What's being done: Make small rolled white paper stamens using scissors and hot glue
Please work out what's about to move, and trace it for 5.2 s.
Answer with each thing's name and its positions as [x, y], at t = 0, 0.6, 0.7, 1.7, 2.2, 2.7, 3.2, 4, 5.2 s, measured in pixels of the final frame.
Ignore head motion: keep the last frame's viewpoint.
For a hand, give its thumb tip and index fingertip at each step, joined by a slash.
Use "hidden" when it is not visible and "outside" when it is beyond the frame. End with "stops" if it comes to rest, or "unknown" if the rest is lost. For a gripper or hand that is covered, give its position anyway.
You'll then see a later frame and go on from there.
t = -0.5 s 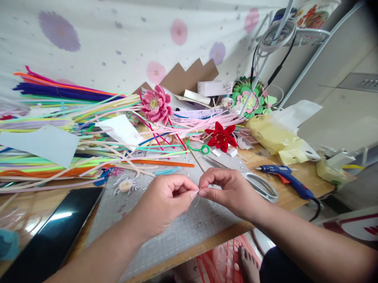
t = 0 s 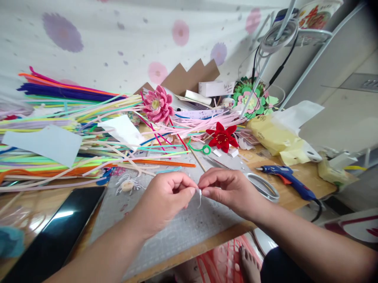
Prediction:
small white paper strip: [199, 192] [198, 191] [199, 190] [197, 191] [187, 191] [190, 186] [197, 188] [195, 180] [192, 172]
left hand: [195, 188]/[198, 194] [197, 191]/[199, 198] [197, 192]/[199, 199] [197, 192]/[198, 201] [200, 192]/[196, 197] [197, 186]/[192, 197] [199, 188]/[197, 199] [198, 178]/[195, 189] [199, 176]/[193, 183]
right hand: [200, 193]/[200, 193] [202, 190]/[203, 193] [202, 190]/[203, 193] [196, 192]/[199, 191] [197, 189]/[203, 190] [206, 173]/[206, 174] [199, 187]/[202, 176] [203, 184]/[197, 186] [271, 195]/[273, 196]

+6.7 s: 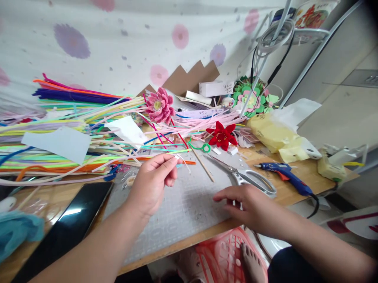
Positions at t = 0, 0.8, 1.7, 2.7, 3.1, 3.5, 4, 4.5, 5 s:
small white paper strip: [177, 158] [186, 163] [189, 165] [183, 166] [183, 167] [184, 169] [185, 169] [185, 168] [157, 168]
silver scissors: [236, 171] [236, 171] [236, 171] [238, 211] [228, 215] [224, 213] [223, 213] [227, 213] [210, 224]
left hand: [180, 159]/[181, 165] [187, 166]/[186, 169] [189, 169]/[188, 173] [185, 166]/[184, 175] [184, 167]/[185, 174] [187, 169]/[188, 176] [187, 169]/[188, 176] [186, 166]/[184, 173] [159, 168]/[155, 173]
right hand: [229, 206]/[212, 203] [268, 194]/[264, 185] [307, 210]/[301, 212] [249, 232]/[227, 213] [237, 241]/[218, 220] [230, 238]/[216, 220] [230, 237]/[215, 220] [235, 236]/[221, 228] [223, 255]/[218, 250]

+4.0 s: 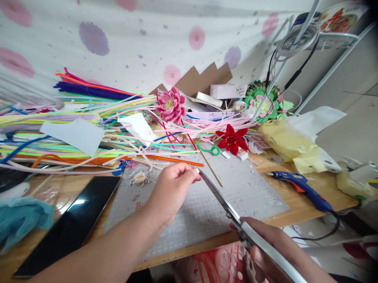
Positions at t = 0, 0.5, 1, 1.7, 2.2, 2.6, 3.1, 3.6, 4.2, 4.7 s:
small white paper strip: [197, 170] [199, 169] [170, 166] [176, 189] [212, 213] [196, 203] [224, 204] [256, 213] [227, 177] [220, 177]
silver scissors: [236, 221] [241, 222] [220, 231] [241, 177] [244, 174] stops
left hand: [199, 170]/[200, 178] [199, 167]/[197, 174] [172, 166]/[168, 171] [176, 189]/[173, 191] [223, 218]/[216, 223] [206, 212]/[198, 214] [233, 205]/[228, 209] [260, 215]/[256, 226] [226, 177]/[224, 186] [217, 177]/[217, 185]
right hand: [246, 248]/[226, 227] [253, 248]/[233, 237] [235, 267]/[230, 261] [253, 185]/[251, 175] [220, 219]/[213, 222] [236, 199]/[237, 205] [243, 222]/[240, 225] [258, 210]/[262, 218] [308, 193]/[309, 189] [286, 200]/[284, 196]

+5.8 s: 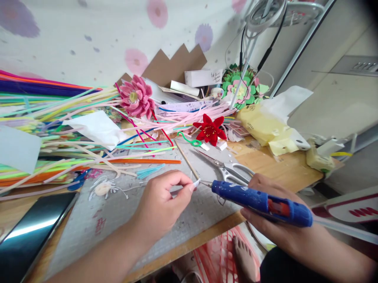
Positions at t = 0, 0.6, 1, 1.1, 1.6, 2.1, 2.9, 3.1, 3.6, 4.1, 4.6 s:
small white paper strip: [196, 184] [198, 185] [199, 186] [199, 185] [199, 186] [199, 186] [210, 197] [214, 208] [210, 197] [203, 188] [204, 188]
blue hot glue gun: [262, 203] [266, 206] [266, 208] [266, 208] [267, 208] [264, 207] [274, 164] stops
left hand: [191, 185]/[193, 194] [194, 186]/[195, 195] [195, 186]/[196, 196] [195, 186]/[196, 196] [195, 187]/[195, 197] [194, 186]/[195, 195] [205, 196]/[209, 203] [210, 205]/[217, 213] [205, 194]/[206, 204] [202, 188]/[200, 197] [202, 188]/[201, 198]
right hand: [243, 208]/[251, 216] [247, 210]/[256, 220] [250, 211]/[260, 223] [250, 210]/[261, 224] [250, 211]/[262, 226] [250, 208]/[262, 219] [265, 168]/[259, 168] [218, 197]/[208, 196] [220, 184]/[222, 188] [210, 198]/[216, 185] [207, 198]/[212, 186]

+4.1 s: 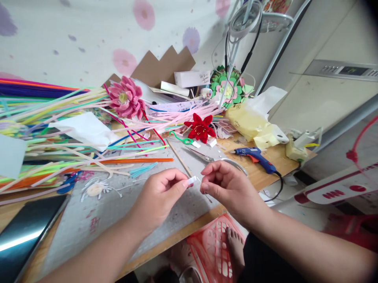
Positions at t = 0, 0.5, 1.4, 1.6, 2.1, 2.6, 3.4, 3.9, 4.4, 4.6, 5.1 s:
small white paper strip: [192, 180] [193, 180] [197, 189] stops
left hand: [192, 180]/[190, 189] [191, 180]/[191, 190] [193, 188]/[193, 199] [195, 190]/[193, 200] [194, 189]/[192, 199] [197, 192]/[194, 202] [191, 191]/[191, 200] [195, 193]/[194, 203] [196, 192]/[196, 201] [196, 192]/[195, 201] [196, 192]/[200, 200]
right hand: [198, 187]/[204, 176] [195, 189]/[201, 177] [196, 183]/[202, 191] [200, 177]/[203, 194] [201, 188]/[201, 191] [203, 181]/[202, 192] [195, 195]/[196, 193] [197, 192]/[198, 196] [199, 190]/[200, 195] [198, 191]/[200, 194] [192, 194]/[199, 193]

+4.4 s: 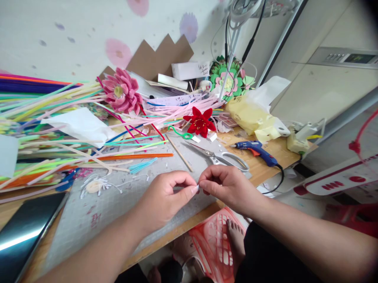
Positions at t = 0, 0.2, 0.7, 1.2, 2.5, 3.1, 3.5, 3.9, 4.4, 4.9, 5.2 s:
small white paper strip: [198, 186] [197, 187] [197, 186] [198, 185] [198, 189] [197, 183] [197, 182] [190, 174] [183, 166] [186, 169] [187, 170]
left hand: [197, 187]/[197, 196] [197, 186]/[196, 195] [197, 187]/[201, 195] [195, 184]/[199, 193] [196, 187]/[200, 196] [197, 184]/[201, 195] [196, 182]/[198, 195] [190, 173]/[191, 184] [183, 165]/[184, 172] [188, 170]/[188, 177] [188, 169]/[184, 182]
right hand: [200, 185]/[201, 189] [199, 185]/[201, 188] [192, 189]/[200, 187] [201, 178]/[202, 188] [198, 188]/[201, 190] [201, 176]/[202, 187] [199, 172]/[205, 181] [214, 164]/[218, 179] [263, 155]/[269, 159] [219, 181]/[205, 171] [201, 180]/[198, 181]

